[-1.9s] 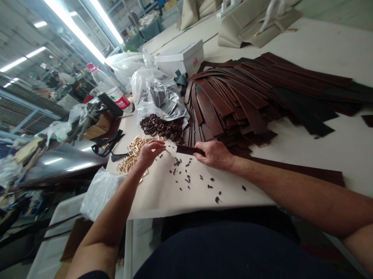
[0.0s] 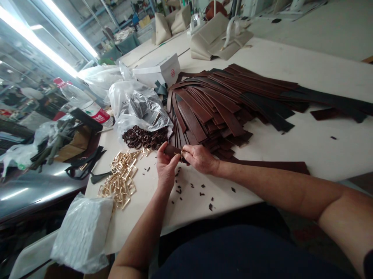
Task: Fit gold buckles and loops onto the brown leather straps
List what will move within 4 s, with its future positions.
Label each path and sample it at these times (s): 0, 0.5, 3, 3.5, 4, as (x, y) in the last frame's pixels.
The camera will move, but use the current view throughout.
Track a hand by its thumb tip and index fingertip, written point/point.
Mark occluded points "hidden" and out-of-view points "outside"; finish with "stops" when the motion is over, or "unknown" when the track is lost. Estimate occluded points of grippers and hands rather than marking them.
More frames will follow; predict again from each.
brown leather strap: (236, 161) (230, 159) hidden hidden (185, 162)
gold buckle: (181, 154) (178, 156) hidden hidden (176, 161)
left hand: (180, 155)/(169, 144) (176, 154)/(172, 153) unknown

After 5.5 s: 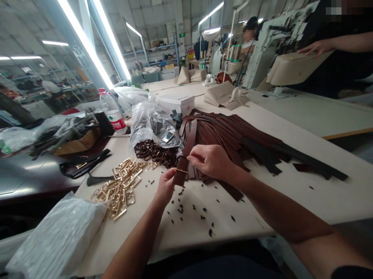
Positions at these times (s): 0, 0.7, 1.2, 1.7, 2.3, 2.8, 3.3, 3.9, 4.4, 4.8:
brown leather strap: (190, 139) (186, 148) (182, 150) (174, 154) (187, 143) (193, 142) (186, 146) (183, 149) (185, 148) (182, 149)
gold buckle: (181, 171) (188, 166) (186, 165) (184, 169) (193, 158) (192, 159) (191, 164) stops
small brown leather loop: hidden hidden hidden hidden (168, 164) (175, 164) (182, 164) (187, 168) (187, 168) (186, 164)
left hand: (182, 175)/(181, 175) (191, 175)/(190, 178) (187, 174)/(183, 166) (185, 173)/(184, 174) (167, 165)/(168, 164) (174, 159)/(173, 161) (182, 165)/(180, 161) (191, 173)/(189, 169) (189, 172)/(189, 171) (187, 168)/(183, 163)
right hand: (188, 158)/(192, 161) (189, 168)/(186, 172) (190, 170)/(191, 175) (187, 172)/(187, 174) (195, 162)/(196, 164) (194, 163)/(197, 167) (189, 168)/(192, 170) (188, 171)/(190, 173) (188, 170)/(190, 171) (192, 169)/(194, 171)

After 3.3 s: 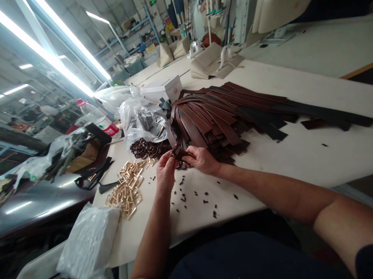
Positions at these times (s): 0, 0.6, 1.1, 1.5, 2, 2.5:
brown leather strap: (174, 136) (171, 140) (172, 138) (169, 140) (143, 148) (156, 151)
left hand: (173, 157)/(172, 152) (184, 162)/(182, 158) (182, 162)/(183, 160) (178, 158)/(175, 154) (175, 157)/(176, 157) (178, 160)/(176, 158)
right hand: (181, 158)/(186, 159) (183, 160)/(185, 161) (180, 160)/(184, 160) (184, 158)/(188, 160) (182, 160)/(186, 162) (181, 161)/(176, 154)

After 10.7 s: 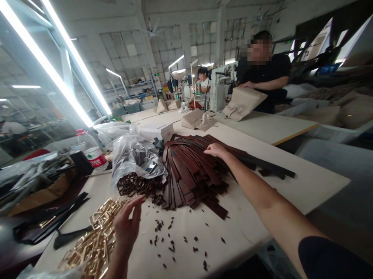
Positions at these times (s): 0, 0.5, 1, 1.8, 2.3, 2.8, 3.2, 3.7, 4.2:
brown leather strap: (206, 153) (190, 189) (204, 196) (210, 201) (216, 201) (217, 201) (219, 201) (222, 202) (222, 204)
small brown leather loop: hidden hidden hidden hidden hidden hidden (150, 201) (159, 198) (162, 199)
left hand: (138, 207)/(141, 201) (152, 198)/(151, 188) (160, 200)/(159, 193) (170, 206)/(172, 204) (166, 230)/(182, 239) unknown
right hand: (206, 151)/(207, 152) (186, 183)/(183, 185) (170, 207)/(169, 195) (171, 207)/(174, 207) (176, 202)/(177, 202) (177, 205)/(177, 206) (176, 206)/(177, 206) (177, 199)/(179, 199) (177, 197)/(178, 196)

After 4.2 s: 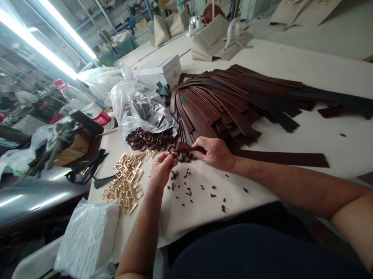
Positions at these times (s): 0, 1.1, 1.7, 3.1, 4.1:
small brown leather loop: (174, 153) hidden (179, 159) (185, 159) hidden
right hand: (192, 151)/(193, 150) (192, 159)/(196, 159) (191, 158)/(197, 159) (189, 162)/(190, 156) (193, 152)/(194, 153)

